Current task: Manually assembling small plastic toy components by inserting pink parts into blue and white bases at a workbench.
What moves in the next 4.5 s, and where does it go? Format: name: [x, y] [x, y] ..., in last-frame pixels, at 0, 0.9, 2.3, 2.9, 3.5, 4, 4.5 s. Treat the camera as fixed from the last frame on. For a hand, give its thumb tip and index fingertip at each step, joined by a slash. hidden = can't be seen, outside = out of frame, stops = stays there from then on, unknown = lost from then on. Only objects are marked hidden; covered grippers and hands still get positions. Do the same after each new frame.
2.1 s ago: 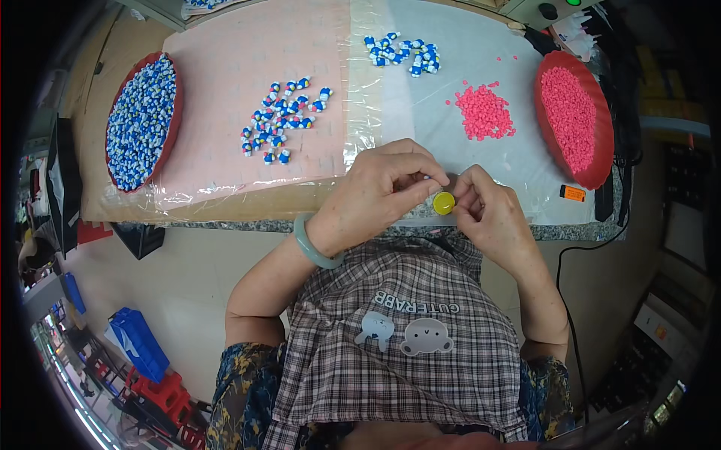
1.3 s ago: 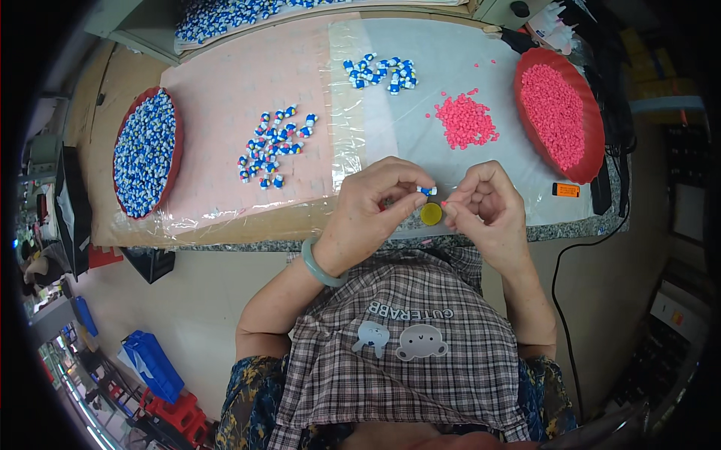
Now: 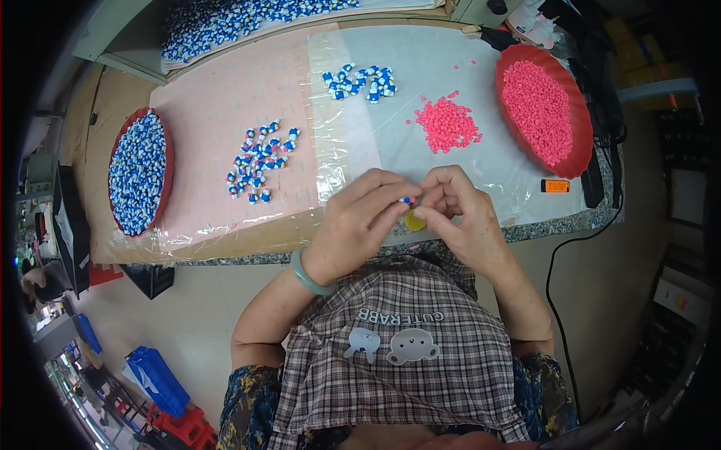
blue and white toy base: hidden hidden hidden [392, 137] [389, 162] [390, 186] [391, 197]
small pink plastic part: hidden hidden hidden hidden [439, 206] [436, 214] [433, 221]
left hand: [402, 206]/[413, 190] [366, 110]/[374, 91] [386, 103]/[386, 97] [386, 140]/[395, 131] [387, 167]/[399, 159] [387, 189]/[397, 175] [385, 196]/[394, 184]
right hand: [422, 206]/[426, 189] [463, 161]/[463, 155] [463, 159]/[466, 156] [472, 155]/[477, 153] [444, 203]/[449, 206] [433, 218]/[440, 224] [437, 218]/[444, 224]

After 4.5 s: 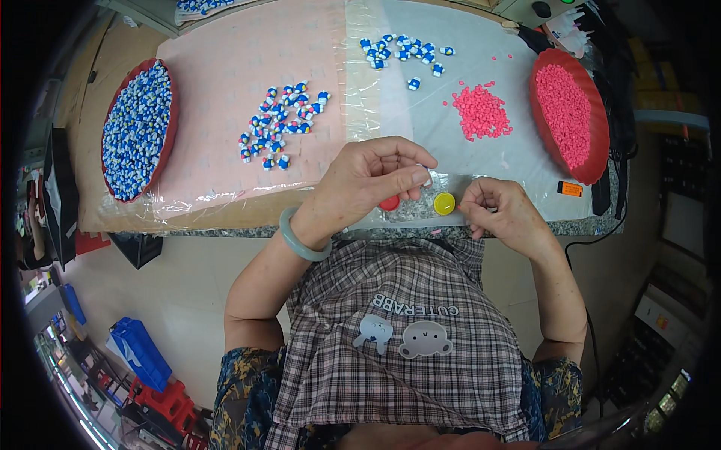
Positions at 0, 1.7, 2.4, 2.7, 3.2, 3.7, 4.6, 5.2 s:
blue and white toy base: [426, 178] [434, 180] [444, 186] [444, 189] [438, 178] [413, 169] hidden hidden
small pink plastic part: [457, 207] [461, 210] [451, 191] [449, 190] [446, 180] hidden hidden hidden
left hand: [422, 176]/[429, 164] [428, 185]/[441, 168] [438, 192]/[448, 175] [435, 194]/[448, 179] [432, 185]/[437, 164] [417, 177]/[415, 162] [305, 109]/[306, 96] [410, 88]/[416, 80]
right hand: [462, 205]/[467, 211] [462, 207]/[466, 214] [455, 189]/[456, 194] [452, 189]/[453, 194] [486, 165]/[472, 174] [501, 161]/[492, 175] [474, 141]/[480, 139] [485, 143]/[490, 143]

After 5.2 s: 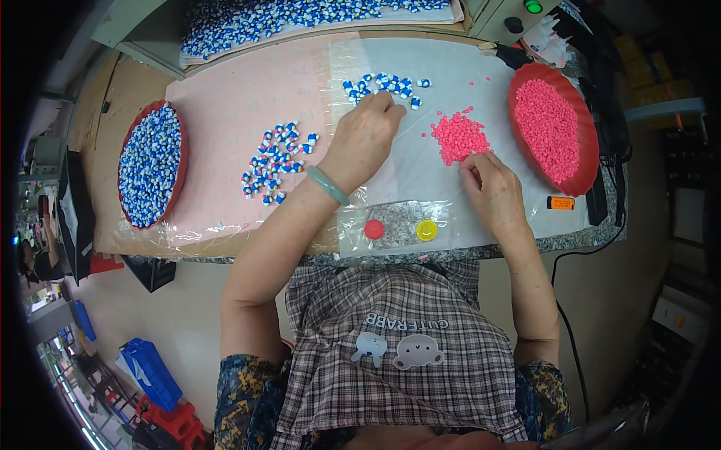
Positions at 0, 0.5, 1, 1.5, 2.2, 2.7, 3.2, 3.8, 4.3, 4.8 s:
small pink plastic part: hidden [454, 187] [443, 196] hidden hidden [453, 215] [441, 233] [444, 231] [448, 229] [437, 218]
left hand: [392, 123]/[397, 115] [443, 193]/[442, 190] [437, 202]/[434, 203] [439, 207]/[437, 201] [439, 209]/[433, 199] [435, 210]/[433, 199] [415, 212]/[424, 196] [411, 218]/[419, 200] [416, 226]/[425, 205] [423, 223]/[431, 208]
right hand: [469, 168]/[473, 167] [461, 182]/[454, 186] [450, 197]/[445, 195] [450, 198]/[440, 203] [451, 201]/[442, 206] [457, 211]/[454, 218] [441, 233]/[443, 239] [442, 234]/[446, 237] [451, 222]/[451, 230] [441, 215]/[441, 222]

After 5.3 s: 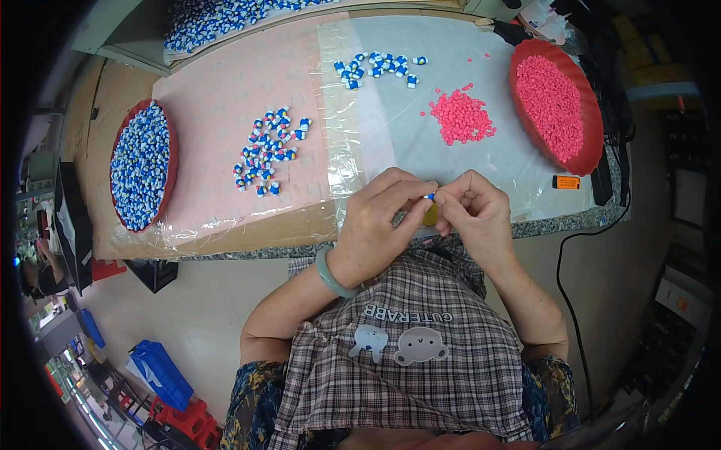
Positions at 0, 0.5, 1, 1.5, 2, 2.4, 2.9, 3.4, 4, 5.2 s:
blue and white toy base: [411, 81] [411, 81] [406, 97] [401, 116] [395, 139] [427, 183] hidden hidden hidden [404, 176]
small pink plastic part: hidden hidden hidden hidden hidden [459, 176] [446, 196] [446, 199] [449, 203] hidden
left hand: [423, 202]/[432, 186] [294, 150]/[295, 136] [403, 84]/[416, 72] [405, 94]/[405, 93] [394, 145]/[396, 136] [428, 193]/[431, 183] [440, 199]/[444, 199] [441, 204]/[445, 204] [441, 210]/[445, 209] [397, 183]/[404, 166]
right hand: [437, 196]/[439, 198] [460, 149]/[461, 144] [459, 160]/[461, 153] [463, 154]/[463, 146] [463, 161]/[465, 154] [465, 178]/[465, 170] [451, 201]/[451, 189] [452, 199]/[455, 191] [454, 203]/[458, 195] [453, 218]/[451, 212]

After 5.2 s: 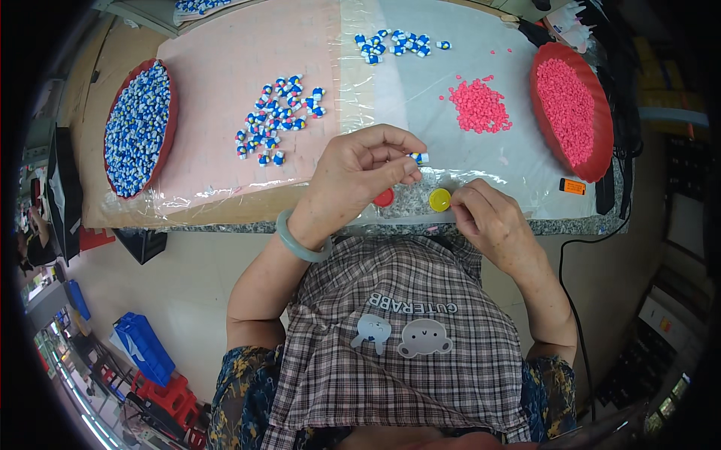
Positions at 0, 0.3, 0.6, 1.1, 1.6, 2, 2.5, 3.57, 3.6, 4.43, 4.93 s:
blue and white toy base: [419, 157] [420, 162] [422, 165] [442, 184] [442, 187] [444, 190] [452, 195] [433, 157] [433, 159] [442, 165] [445, 173]
small pink plastic part: hidden hidden hidden [455, 189] [449, 191] [453, 192] [456, 194] [477, 174] [476, 174] [481, 167] [476, 176]
left hand: [412, 165]/[420, 148] [413, 166]/[421, 150] [415, 168]/[420, 152] [435, 191]/[441, 175] [438, 195]/[441, 176] [437, 197]/[443, 182] [442, 198]/[452, 184] [420, 159]/[435, 145] [419, 158]/[436, 145] [430, 167]/[449, 156] [436, 177]/[452, 165]
right hand: [462, 207]/[462, 201] [462, 208]/[462, 201] [463, 209]/[463, 202] [462, 193]/[464, 182] [459, 190]/[459, 184] [456, 194]/[460, 190] [459, 197]/[468, 180] [475, 180]/[480, 165] [475, 180]/[479, 166] [488, 167]/[476, 157] [478, 178]/[479, 159]

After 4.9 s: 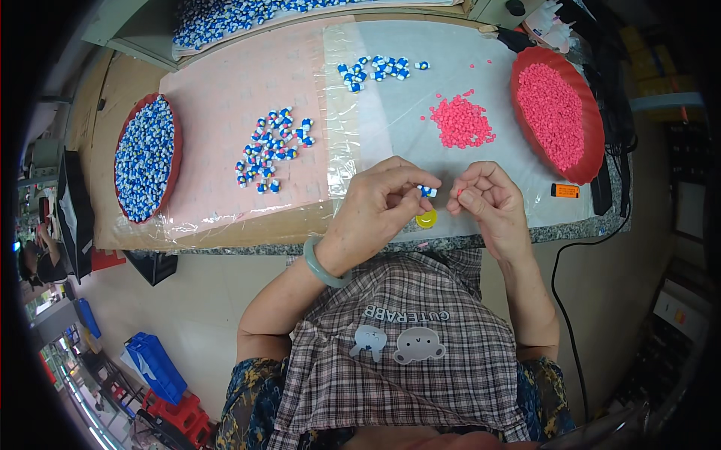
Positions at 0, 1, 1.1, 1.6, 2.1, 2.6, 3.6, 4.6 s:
blue and white toy base: [428, 191] [425, 196] [425, 197] [427, 200] [428, 203] [410, 186] [430, 199] [436, 209]
small pink plastic part: [460, 191] [448, 202] [447, 202] [448, 207] [451, 211] [446, 222] [454, 210] [441, 208]
left hand: [419, 195]/[434, 183] [443, 205]/[442, 198] [442, 207]/[441, 199] [445, 211]/[443, 203] [444, 217]/[444, 206] [416, 194]/[421, 183] [423, 207]/[432, 187] [429, 212]/[433, 200]
right hand: [461, 193]/[462, 174] [453, 205]/[457, 195] [452, 206]/[455, 196] [453, 208]/[459, 201] [456, 213]/[459, 205] [451, 224]/[455, 218] [454, 214]/[457, 208] [446, 207]/[449, 205]

